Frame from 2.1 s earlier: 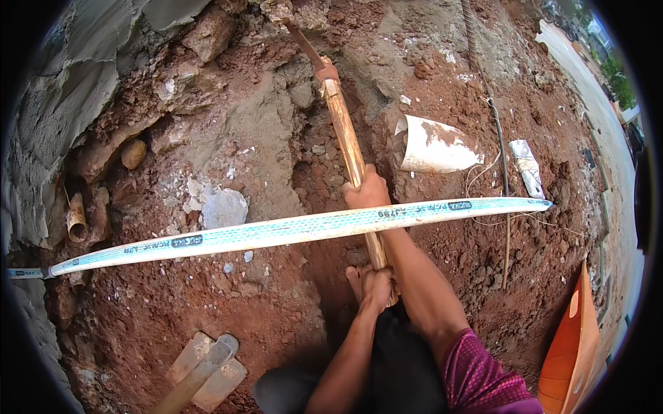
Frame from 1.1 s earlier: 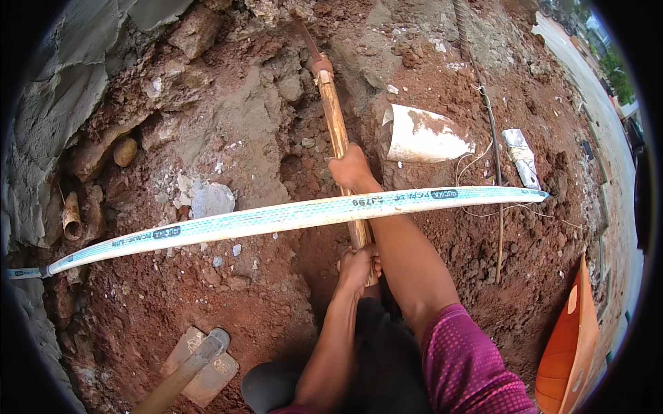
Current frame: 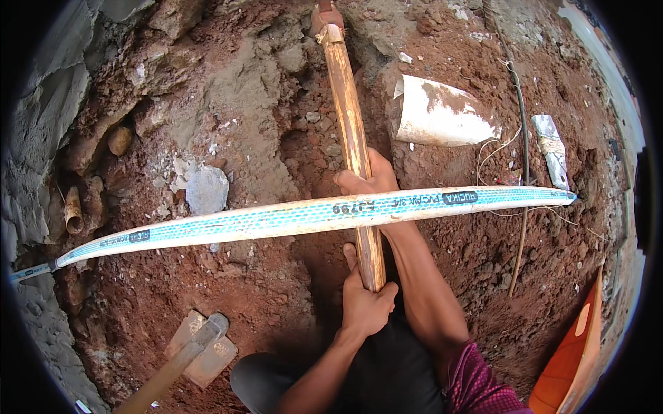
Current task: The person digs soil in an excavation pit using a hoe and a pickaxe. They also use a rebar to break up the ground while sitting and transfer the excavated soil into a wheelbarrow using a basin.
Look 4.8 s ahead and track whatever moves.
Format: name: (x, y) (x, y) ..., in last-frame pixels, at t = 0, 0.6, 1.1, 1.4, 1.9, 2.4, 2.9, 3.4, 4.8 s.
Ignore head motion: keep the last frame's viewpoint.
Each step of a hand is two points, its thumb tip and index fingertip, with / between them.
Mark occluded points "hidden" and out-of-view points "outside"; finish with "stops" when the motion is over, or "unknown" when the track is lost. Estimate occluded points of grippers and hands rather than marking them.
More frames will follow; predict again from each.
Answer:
pickaxe with wooden handle: (348, 114) (331, 110) (325, 89) (323, 105) (339, 92) (326, 119) (330, 118) (340, 156) (360, 135)
left hand: (390, 281)/(381, 270) (380, 267)/(376, 262) (383, 259)/(383, 258) (379, 255)/(378, 254) (380, 271)/(376, 263) (375, 271)/(370, 267) (375, 302)/(367, 293) (381, 324)/(368, 311) (399, 278)/(389, 255)
right hand: (338, 171)/(347, 166) (328, 163)/(337, 163) (326, 159)/(340, 147) (327, 160)/(343, 153) (332, 169)/(348, 161) (324, 171)/(341, 165) (325, 201)/(332, 194) (333, 233)/(337, 223) (354, 177)/(367, 172)

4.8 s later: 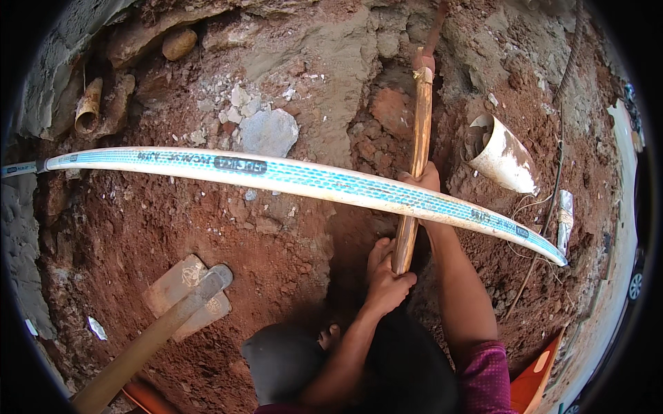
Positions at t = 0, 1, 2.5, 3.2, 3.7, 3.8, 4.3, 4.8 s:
pickaxe with wooden handle: (422, 140) (438, 185) outside hidden hidden hidden hidden hidden
left hand: (414, 275)/(407, 253) (388, 369)/(378, 349) unknown
right hand: (402, 173)/(413, 173) (400, 264)/(410, 251) outside outside outside outside outside outside/(348, 409)

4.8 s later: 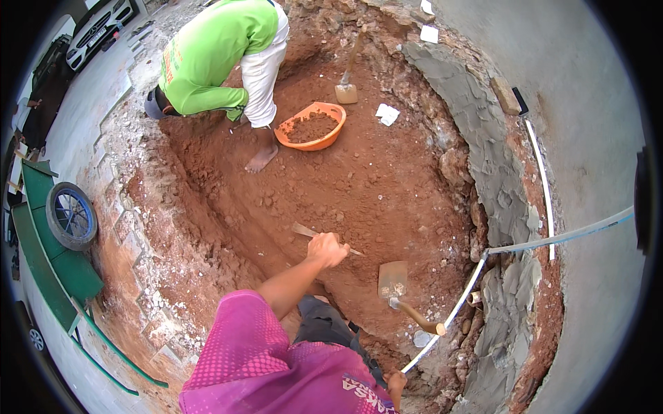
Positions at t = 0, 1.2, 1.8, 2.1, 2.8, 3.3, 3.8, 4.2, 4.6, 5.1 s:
left hand: (347, 245)/(336, 246) (345, 263)/(334, 259) (347, 263)/(335, 260) (348, 262)/(336, 259) (349, 261)/(338, 256) (350, 261)/(338, 260) (350, 260)/(338, 260) (352, 260)/(341, 256) stops
right hand: (394, 366)/(395, 369) (436, 317)/(437, 319) (440, 320)/(442, 321) (436, 319)/(439, 320) (434, 318)/(438, 319) (435, 318)/(438, 319) (435, 317)/(439, 317) (440, 322)/(444, 323) (441, 323)/(445, 323) (437, 333)/(441, 334)

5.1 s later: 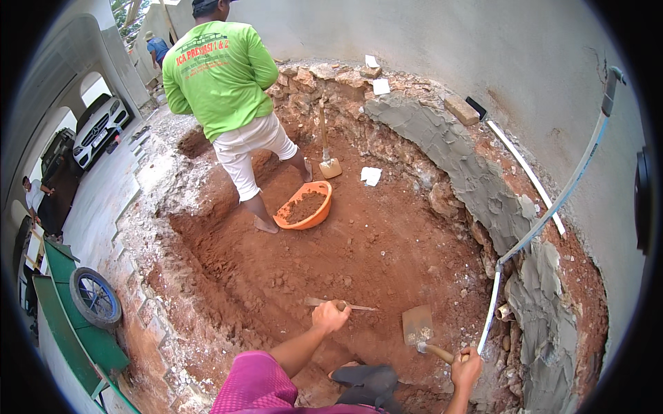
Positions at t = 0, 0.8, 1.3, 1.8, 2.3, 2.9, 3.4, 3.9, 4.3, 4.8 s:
pickaxe with wooden handle: (341, 306) (329, 291) (354, 239) (358, 279) stops
hoe with wooden handle: (435, 351) (438, 359) (434, 367) (426, 371) (426, 366) (424, 371) (419, 372) (397, 390) (401, 407) outside
left hand: (348, 307)/(341, 307) (323, 271)/(328, 273) (355, 220)/(355, 222) (399, 275)/(397, 273) (411, 377)/(396, 387) (400, 377)/(390, 386) (406, 385)/(399, 388) (352, 390)/(354, 388) (328, 387)/(338, 381) (370, 401)/(375, 398)
right hand: (460, 354)/(464, 353) (434, 376)/(438, 376) (418, 384)/(422, 382) (402, 380)/(406, 381) (410, 379)/(417, 383) (412, 382)/(420, 386) (399, 400)/(399, 399) (398, 381)/(387, 371) (389, 395)/(386, 399) (428, 407)/(428, 411)

